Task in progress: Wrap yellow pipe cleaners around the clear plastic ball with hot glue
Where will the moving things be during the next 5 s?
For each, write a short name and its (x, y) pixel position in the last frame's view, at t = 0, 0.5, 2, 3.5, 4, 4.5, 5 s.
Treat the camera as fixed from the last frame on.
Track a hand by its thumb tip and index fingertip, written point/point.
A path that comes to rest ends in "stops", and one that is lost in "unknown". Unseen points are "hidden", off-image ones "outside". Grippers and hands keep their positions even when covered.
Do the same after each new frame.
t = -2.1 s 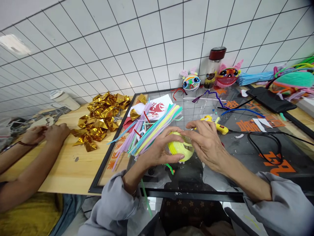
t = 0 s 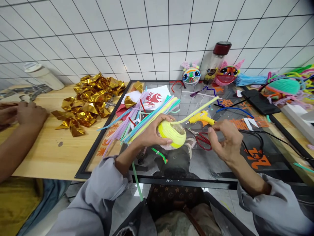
yellow pipe cleaner: (195, 113) (194, 112) (187, 103) (191, 103) (194, 106) stops
yellow hot glue gun: (202, 118) (200, 118) (197, 113) (198, 113) stops
right hand: (211, 130)/(210, 135) (201, 122)/(208, 121) (194, 120)/(205, 116) (197, 120)/(205, 116) (199, 121)/(207, 117) stops

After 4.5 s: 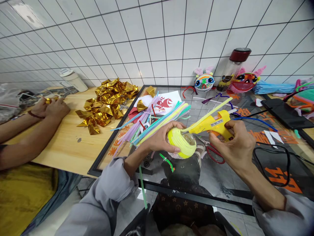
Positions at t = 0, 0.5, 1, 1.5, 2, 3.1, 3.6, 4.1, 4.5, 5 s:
yellow pipe cleaner: (207, 115) (207, 115) (208, 115) (210, 117) (208, 118) (197, 136) (193, 139) (188, 141) stops
yellow hot glue gun: (213, 123) (213, 123) (213, 123) (214, 123) (215, 126) hidden (227, 132) stops
right hand: (212, 132)/(221, 128) (212, 132)/(221, 129) (213, 131)/(221, 128) (215, 132)/(222, 129) (216, 133)/(222, 128) (204, 134)/(198, 135) (200, 138)/(192, 139) (198, 139)/(188, 142) stops

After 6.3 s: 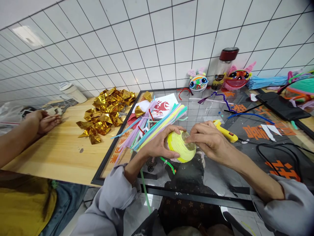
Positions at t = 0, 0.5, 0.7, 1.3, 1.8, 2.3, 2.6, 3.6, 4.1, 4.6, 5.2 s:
left hand: (179, 160)/(179, 136) (179, 160)/(181, 133) (180, 160)/(182, 134) (180, 160)/(182, 136) (180, 160)/(182, 141) (181, 160)/(182, 143) (181, 160)/(182, 143) (180, 159)/(181, 144) (180, 160)/(183, 136) (181, 161)/(181, 136) (182, 160)/(180, 134)

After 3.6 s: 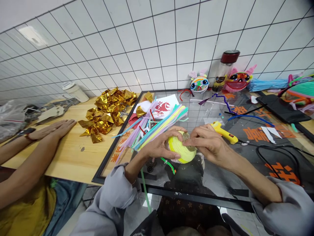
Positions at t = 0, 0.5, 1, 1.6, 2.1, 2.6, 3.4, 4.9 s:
left hand: (181, 160)/(181, 145) (180, 161)/(183, 136) (181, 161)/(181, 137) (182, 161)/(180, 134) (180, 157)/(183, 130) (179, 159)/(185, 132) (181, 156)/(186, 137) (182, 154)/(185, 143)
right hand: (196, 141)/(183, 145) (195, 141)/(183, 146) (195, 141)/(183, 145) (195, 141)/(183, 144) (195, 140)/(183, 144) (194, 141)/(183, 145) (196, 139)/(184, 144) (191, 145)/(187, 137)

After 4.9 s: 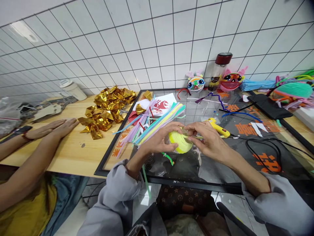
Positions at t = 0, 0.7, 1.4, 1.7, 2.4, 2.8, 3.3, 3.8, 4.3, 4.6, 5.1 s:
clear plastic ball wrapped in yellow: (181, 140) (179, 138) (178, 139) (178, 137) (177, 137) (178, 137) (180, 136) (185, 134) (184, 135) (183, 136) (181, 135)
yellow pipe cleaner: (185, 136) (203, 133) (202, 133) (201, 132) (200, 130) (201, 129) (200, 130) (209, 125) (208, 129) (208, 131) (205, 127)
yellow hot glue gun: (216, 127) (216, 127) (216, 127) (216, 127) (216, 127) (216, 127) (216, 127) (216, 127) (216, 127) (216, 127) (208, 122)
brown patterned handbag: (185, 200) (185, 200) (172, 199) (175, 194) (190, 206) (191, 198) stops
left hand: (179, 147)/(182, 136) (178, 143)/(180, 132) (176, 140)/(176, 129) (175, 141)/(176, 130) (175, 137)/(177, 127) (175, 138)/(178, 127) (175, 138)/(179, 128) (180, 130)/(184, 119) (186, 142)/(186, 124) (186, 146)/(186, 128) (181, 144)/(181, 126)
right hand: (187, 137)/(184, 131) (189, 149)/(192, 129) (187, 218)/(175, 190) (189, 196)/(174, 180) (214, 228)/(198, 208) (187, 151)/(186, 119) (180, 148)/(174, 122) (184, 144)/(182, 124) (184, 146)/(182, 123) (181, 150)/(180, 122) (214, 130)/(213, 126)

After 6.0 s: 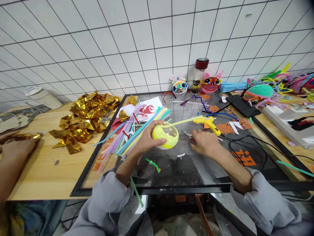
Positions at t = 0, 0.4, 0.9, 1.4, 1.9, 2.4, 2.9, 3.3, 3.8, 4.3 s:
clear plastic ball wrapped in yellow: (165, 136) (175, 135) (176, 135) (176, 138) (176, 140) (177, 141) stops
yellow pipe cleaner: (183, 122) (193, 121) (196, 123) (199, 125) (200, 129) (203, 136) (203, 140) (201, 138) (203, 139) (204, 140)
red-handled scissors: (194, 140) (206, 139) (206, 139) (206, 139) (206, 139) hidden hidden hidden hidden hidden
left hand: (167, 142)/(163, 126) (179, 139)/(174, 125) (180, 140)/(176, 125) (179, 144)/(176, 127) (178, 146)/(177, 131) (179, 152)/(171, 116) (179, 152)/(173, 116) (180, 150)/(174, 117) stops
right hand: (192, 144)/(192, 138) (194, 123)/(192, 122) (183, 131)/(180, 123) (180, 129)/(181, 132) (179, 132)/(180, 136) (187, 132)/(179, 131) (181, 135)/(172, 133) (182, 134)/(172, 131) (181, 135)/(172, 134) (181, 134)/(172, 134)

